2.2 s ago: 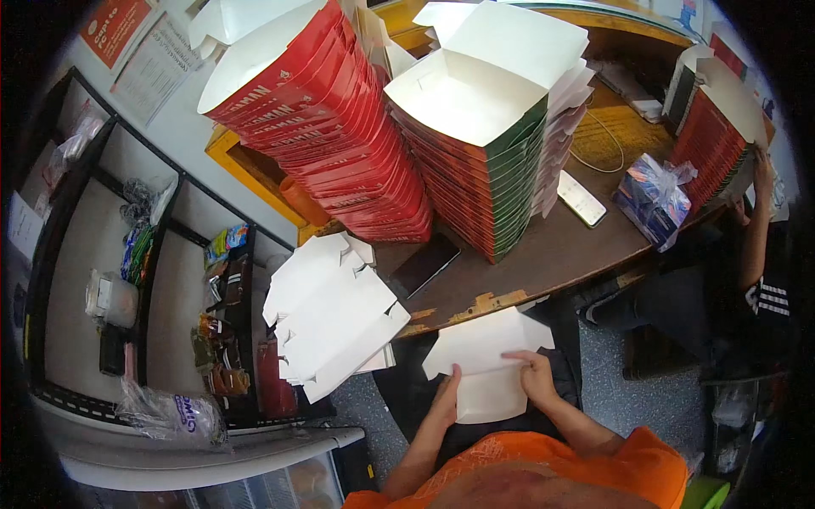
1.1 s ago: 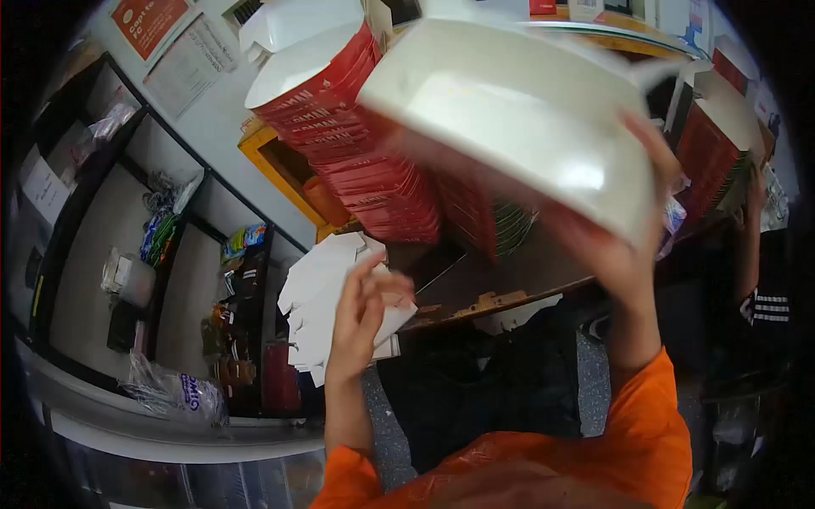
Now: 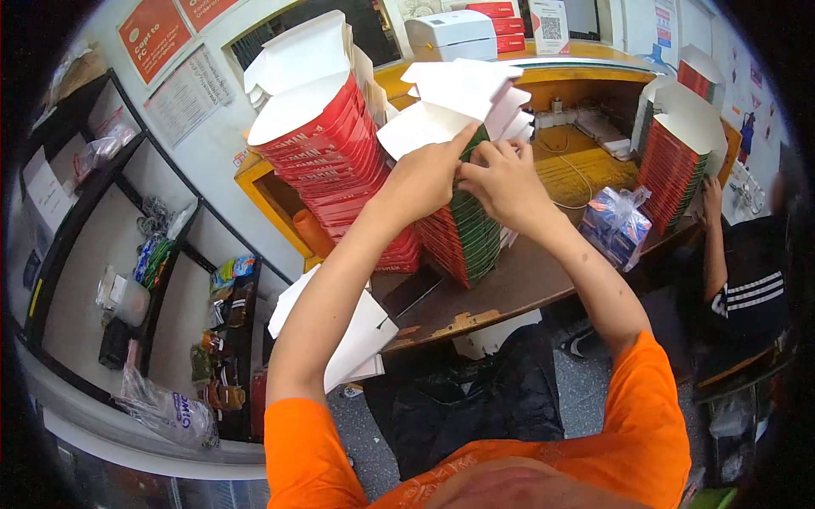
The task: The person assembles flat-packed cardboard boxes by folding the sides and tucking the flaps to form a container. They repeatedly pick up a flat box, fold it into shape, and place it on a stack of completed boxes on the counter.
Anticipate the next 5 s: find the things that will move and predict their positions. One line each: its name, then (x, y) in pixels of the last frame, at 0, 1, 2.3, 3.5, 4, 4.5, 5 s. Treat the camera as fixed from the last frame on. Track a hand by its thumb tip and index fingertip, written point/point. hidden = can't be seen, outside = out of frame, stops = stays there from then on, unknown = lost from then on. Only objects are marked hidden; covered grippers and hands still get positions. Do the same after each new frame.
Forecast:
red and green cardboard box: (446, 125) (435, 144) stops
red and green cardboard box: (354, 331) (335, 326) (405, 428) (436, 391) (426, 398) (448, 380) (461, 383)
left hand: (460, 172)/(469, 131) (309, 309)/(307, 318) (437, 404)/(443, 416) (427, 401)/(430, 402) (439, 400)/(424, 393) (476, 406)/(454, 375) (468, 419)/(470, 389)
right hand: (469, 183)/(464, 171) (433, 409)/(427, 399) (459, 420)/(445, 407) (459, 388)/(457, 386) (455, 407)/(456, 403) (468, 385)/(465, 378) (463, 371)/(463, 377)

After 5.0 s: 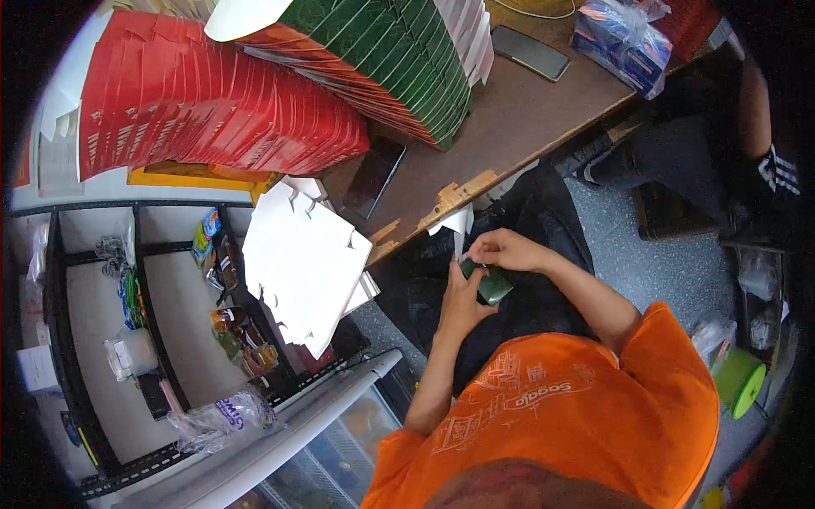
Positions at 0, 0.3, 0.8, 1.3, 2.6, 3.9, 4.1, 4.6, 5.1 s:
red and green cardboard box: (474, 265) (475, 253) (459, 256) (479, 267) (476, 270) (365, 309) hidden outside outside
left hand: (494, 307)/(487, 272) (491, 302)/(487, 271) (480, 294)/(443, 277) (508, 330)/(493, 309) (485, 288)/(490, 289) (234, 347)/(252, 268) (164, 229)/(93, 177) (273, 1)/(242, 4) outside
right hand: (471, 257)/(474, 259) (470, 239)/(478, 243) (487, 251)/(482, 245) (516, 255)/(520, 248) (509, 269)/(494, 258) (516, 370)/(518, 313) unknown

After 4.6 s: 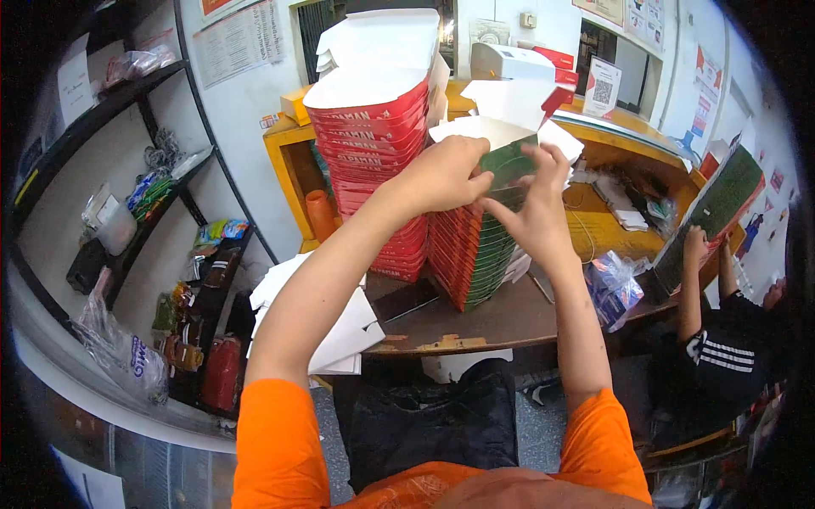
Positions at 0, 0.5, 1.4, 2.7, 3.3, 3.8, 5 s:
red and green cardboard box: (503, 140) (503, 135) (530, 145) (507, 141) (498, 136) (491, 157) (485, 187)
red and green cardboard box: (341, 321) (341, 321) (341, 321) (341, 321) (341, 321) (341, 321) (359, 343)
stack of nested red and green boxes: (474, 248) (474, 248) (498, 223) (489, 214) (485, 219) (479, 227) (467, 269)
left hand: (492, 182)/(477, 164) (496, 187)/(502, 160) (332, 357)/(333, 329) (499, 288)/(459, 275) (500, 287)/(459, 273) (499, 287)/(458, 274) (356, 429)/(359, 421)
right hand: (494, 195)/(528, 142) (505, 203)/(505, 191) (498, 213)/(536, 171) (509, 218)/(541, 168) (474, 188)/(473, 176) (470, 205)/(458, 192) (414, 439)/(408, 414)

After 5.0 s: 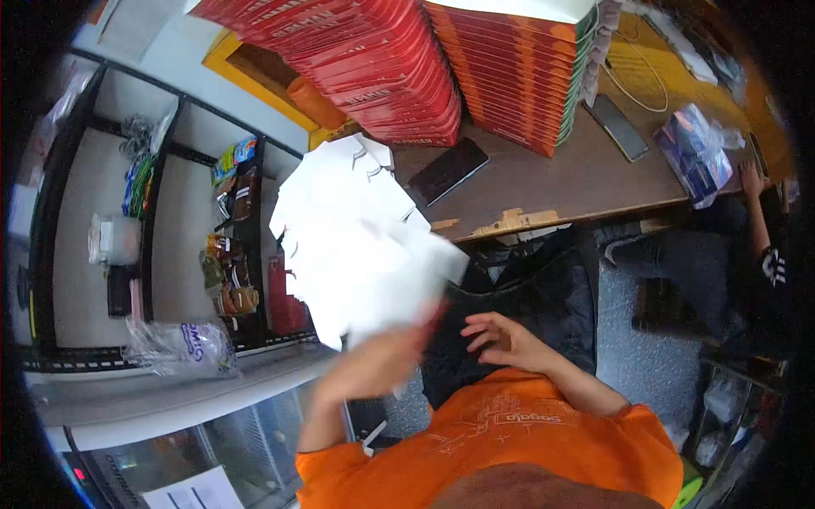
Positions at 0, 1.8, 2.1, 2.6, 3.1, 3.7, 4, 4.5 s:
red and green cardboard box: (382, 280) (484, 295) (494, 298) (507, 268) (504, 286) (515, 278) (505, 280) (505, 284)
left hand: (411, 363)/(414, 349) (479, 295)/(483, 296) (494, 297)/(485, 291) (512, 299)/(502, 276) (516, 314)/(504, 284) (513, 317)/(508, 288) (509, 307)/(489, 281) (497, 311)/(481, 290)
right hand: (480, 354)/(471, 321) (525, 287)/(525, 283) (514, 307)/(517, 294) (522, 274)/(523, 265) (515, 261)/(511, 263) (511, 272)/(510, 264) (516, 268)/(513, 264) (543, 273)/(543, 271)

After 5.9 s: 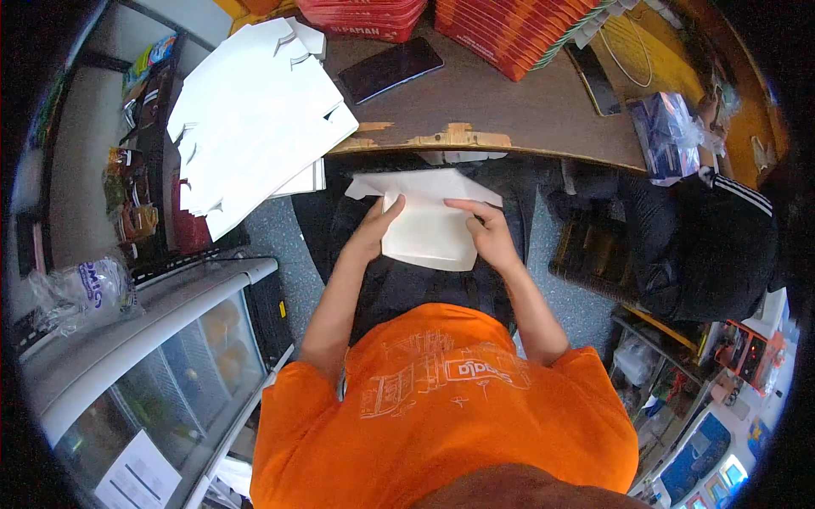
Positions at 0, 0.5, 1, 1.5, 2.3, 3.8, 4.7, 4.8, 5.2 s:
red and green cardboard box: (428, 223) (432, 220) (430, 259) (410, 240) hidden hidden hidden hidden hidden
left hand: (402, 194)/(401, 196) (394, 219)/(395, 210) (413, 241)/(407, 231) (373, 203)/(376, 190) unknown
right hand: (470, 225)/(450, 205) (462, 220)/(461, 191) (451, 238)/(450, 224) (467, 321)/(465, 231) unknown

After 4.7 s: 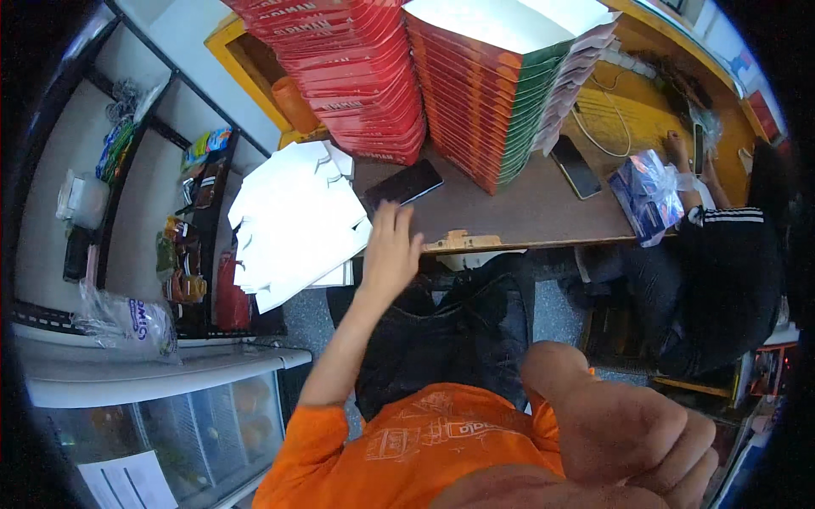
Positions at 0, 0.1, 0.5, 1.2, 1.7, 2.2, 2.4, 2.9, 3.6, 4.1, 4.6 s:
red and green cardboard box: (298, 223) (298, 223) (298, 223) (275, 221) (391, 334) (400, 325) (404, 328) (406, 319) (399, 317) (401, 320) (401, 313)
left hand: (421, 241)/(409, 216) (412, 217)/(393, 191) (399, 230)/(370, 187) (277, 272)/(278, 275) (432, 313)/(438, 331) (422, 324)/(426, 328) (423, 326)/(425, 325) (428, 312)/(428, 311) (443, 325)/(451, 322) (407, 324)/(407, 328) (421, 320)/(418, 312)
right hand: outside outside outside/(640, 507) (428, 356)/(425, 345) (457, 353)/(447, 327) (458, 344)/(453, 330) (469, 331)/(473, 321) (474, 319)/(476, 317) (448, 317)/(454, 321) (443, 309)/(445, 304) (442, 325)/(446, 321)

